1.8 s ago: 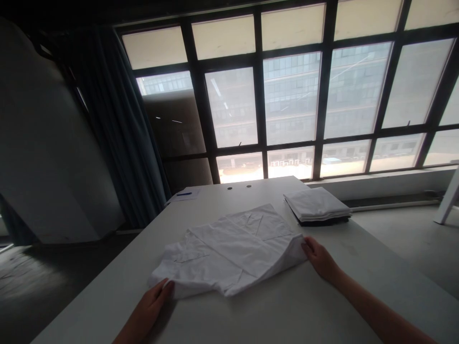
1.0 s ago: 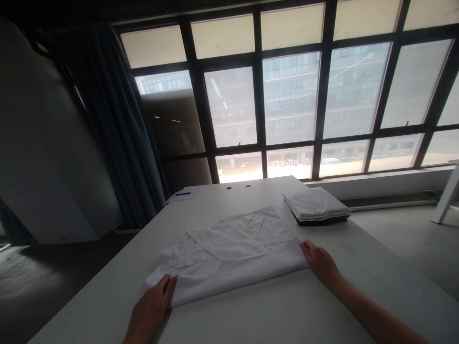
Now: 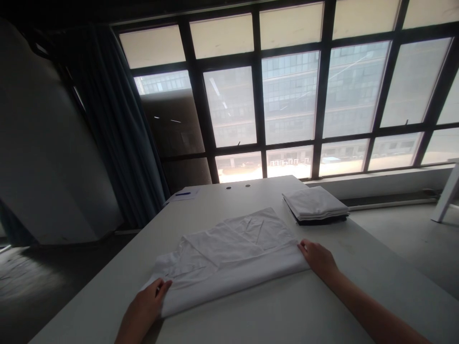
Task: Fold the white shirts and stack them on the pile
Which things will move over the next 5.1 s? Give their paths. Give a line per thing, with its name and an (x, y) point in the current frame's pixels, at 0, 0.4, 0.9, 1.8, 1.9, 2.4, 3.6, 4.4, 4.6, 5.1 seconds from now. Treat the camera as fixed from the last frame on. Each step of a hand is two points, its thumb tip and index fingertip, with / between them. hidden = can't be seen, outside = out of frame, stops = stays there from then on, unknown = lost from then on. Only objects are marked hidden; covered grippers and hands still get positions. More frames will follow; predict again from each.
white shirt: (227, 262) (227, 262) (227, 262) (227, 263) (227, 263) (230, 270) (231, 271) (232, 277) (240, 300) (242, 303)
left hand: (170, 280)/(165, 294) (166, 283)/(165, 293) (217, 291)/(222, 270) (211, 289)/(207, 268) (209, 289)/(205, 267) (204, 315)/(202, 276) (230, 312)/(238, 283) (208, 287)/(209, 275) (202, 288)/(206, 290) (182, 272)/(184, 264)
right hand: (300, 245)/(303, 249) (304, 247)/(304, 248) (283, 265)/(276, 255) (287, 262)/(283, 248) (287, 262)/(284, 247) (292, 256)/(288, 254) (276, 288)/(267, 267) (283, 287)/(280, 268) (286, 279)/(300, 288) (301, 251)/(295, 241)

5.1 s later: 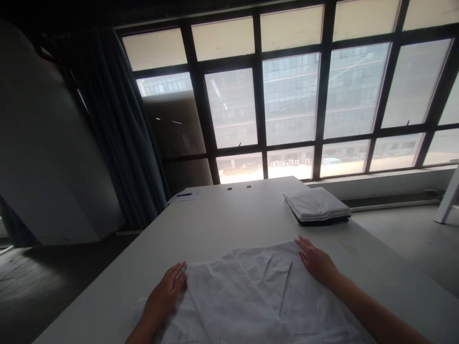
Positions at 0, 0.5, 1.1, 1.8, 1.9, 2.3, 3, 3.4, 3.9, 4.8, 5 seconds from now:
left hand: (184, 272)/(186, 264) (184, 270)/(183, 273) (184, 270)/(187, 262) (183, 272)/(187, 265) (181, 271)/(186, 264) (177, 274)/(184, 272) (223, 291)/(228, 286) (226, 301)/(229, 301) (221, 292)/(228, 291) (210, 287)/(207, 267) (186, 285)/(184, 268)
right hand: (303, 252)/(296, 242) (303, 249)/(301, 241) (303, 243)/(303, 244) (302, 240)/(306, 239) (302, 237)/(306, 235) (310, 237)/(310, 240) (319, 275)/(313, 271) (316, 271)/(317, 277) (305, 249)/(313, 255) (281, 275)/(278, 258) (277, 288)/(272, 263)

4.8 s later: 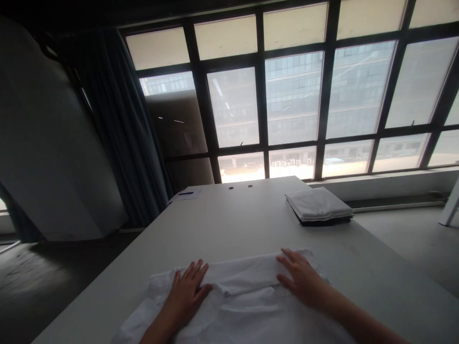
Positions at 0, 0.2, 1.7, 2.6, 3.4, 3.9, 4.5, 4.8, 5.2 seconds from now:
white shirt: (242, 302) (243, 303) (252, 300) (237, 290) (238, 290) (237, 290) (238, 289) (237, 290) (238, 295)
left hand: (210, 285)/(208, 265) (187, 283)/(185, 266) (190, 290)/(198, 287) (219, 312)/(226, 293) (221, 299)/(221, 299) (220, 300)/(222, 292) (220, 299)/(221, 279) (221, 297)/(223, 287) (222, 302)/(218, 273)
right hand: (281, 274)/(279, 258) (277, 287)/(272, 262) (304, 265)/(303, 271) (291, 262)/(287, 264) (291, 259)/(290, 264) (303, 248)/(302, 247) (302, 248)/(305, 255) (287, 261)/(282, 245) (286, 281)/(282, 270)

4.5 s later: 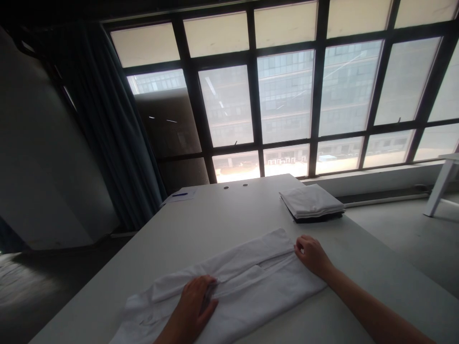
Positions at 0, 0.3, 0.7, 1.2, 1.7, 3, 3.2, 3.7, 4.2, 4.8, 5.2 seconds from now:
white shirt: (233, 290) (232, 290) (233, 295) (239, 302) (244, 303) (248, 304) (247, 305) (249, 302) (246, 300) (294, 294) (298, 291)
left hand: (215, 300)/(216, 280) (216, 299)/(218, 288) (217, 304)/(213, 274) (207, 287)/(207, 273) (181, 275)/(173, 283) (239, 335)/(244, 292) (235, 336)/(235, 280) unknown
right hand: (297, 245)/(300, 251) (281, 258)/(276, 243) (280, 278)/(277, 268) (268, 289)/(261, 264) (268, 289)/(261, 264) (268, 290)/(261, 261) (268, 290)/(263, 259) (305, 251)/(302, 237) (264, 303)/(254, 277) (297, 269)/(300, 262) (268, 291)/(259, 270)

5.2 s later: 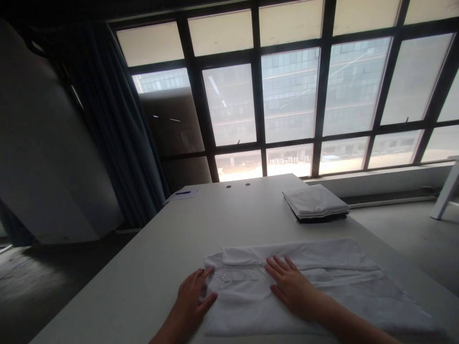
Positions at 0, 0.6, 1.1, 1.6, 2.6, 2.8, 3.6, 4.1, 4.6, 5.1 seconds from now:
white shirt: (301, 290) (296, 289) (294, 289) (304, 284) (312, 286) (313, 286) (314, 289) (316, 288) (312, 288) (286, 265)
left hand: (213, 294)/(211, 270) (206, 293)/(209, 279) (200, 306)/(205, 274) (225, 264)/(223, 241) (246, 251)/(248, 258) (246, 253)/(246, 259) (245, 253)/(244, 260) (246, 254)/(247, 254) (260, 269)/(258, 250) (239, 259)/(238, 262)
right hand: (271, 289)/(263, 269) (275, 295)/(262, 275) (278, 296)/(268, 282) (266, 295)/(258, 284) (266, 256)/(263, 245) (267, 258)/(263, 250) (265, 251)/(272, 258) (265, 251)/(272, 253) (269, 240)/(271, 243) (261, 300)/(253, 288)

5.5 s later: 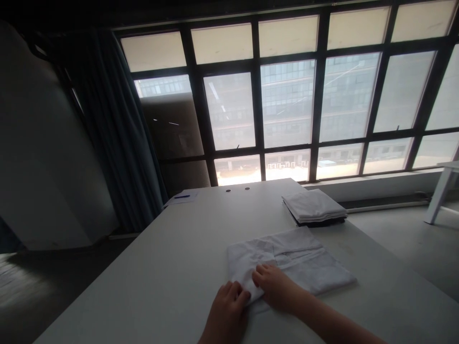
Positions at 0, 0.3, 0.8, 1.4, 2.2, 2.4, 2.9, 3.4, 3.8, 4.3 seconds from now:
white shirt: (287, 265) (287, 266) (288, 266) (288, 265) (288, 265) (288, 265) (264, 282) stops
left hand: (239, 307)/(249, 302) (233, 301)/(249, 295) (234, 316)/(247, 310) (250, 304)/(251, 306) (251, 306)/(258, 284) (250, 306)/(256, 281) (244, 301)/(241, 304) outside/(262, 289) outside/(261, 295) (252, 313)/(255, 282)
right hand: (267, 295)/(257, 287) (270, 281)/(262, 280) (267, 295)/(262, 294) (278, 281)/(269, 279) (263, 302)/(259, 295) (256, 294)/(249, 269) (257, 304)/(245, 296) (294, 264)/(288, 246) (299, 267)/(289, 254) (301, 261)/(284, 242)

